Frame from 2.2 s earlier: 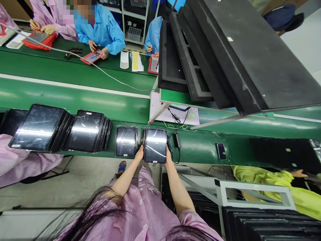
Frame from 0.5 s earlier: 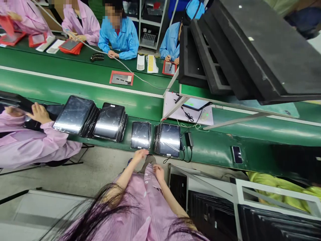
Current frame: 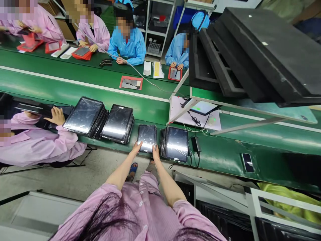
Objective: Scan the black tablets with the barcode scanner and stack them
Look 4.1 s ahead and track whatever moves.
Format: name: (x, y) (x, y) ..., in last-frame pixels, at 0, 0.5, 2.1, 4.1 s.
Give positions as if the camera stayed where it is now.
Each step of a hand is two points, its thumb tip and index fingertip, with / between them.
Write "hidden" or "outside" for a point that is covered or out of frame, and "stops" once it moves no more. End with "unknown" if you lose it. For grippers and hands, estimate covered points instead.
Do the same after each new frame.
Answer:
left hand: (142, 142)/(139, 141) (140, 151)/(136, 142) (136, 153)/(135, 146) (134, 145)/(134, 147)
right hand: (153, 146)/(155, 145) (145, 152)/(150, 145) (147, 154)/(150, 143) (203, 167)/(200, 166)

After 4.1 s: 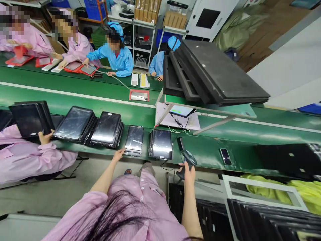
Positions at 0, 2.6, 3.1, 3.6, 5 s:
handheld barcode scanner: (187, 162) hidden (175, 145) stops
left hand: (125, 149)/(125, 151) (106, 178)/(106, 178) (124, 155)/(124, 156) (130, 153)/(127, 145) (128, 156)/(128, 147)

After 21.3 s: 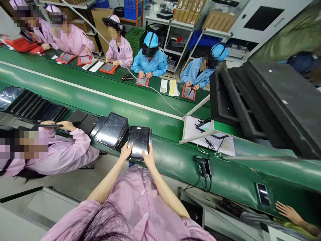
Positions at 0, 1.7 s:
left hand: (133, 143)/(130, 142) (129, 145)/(124, 142)

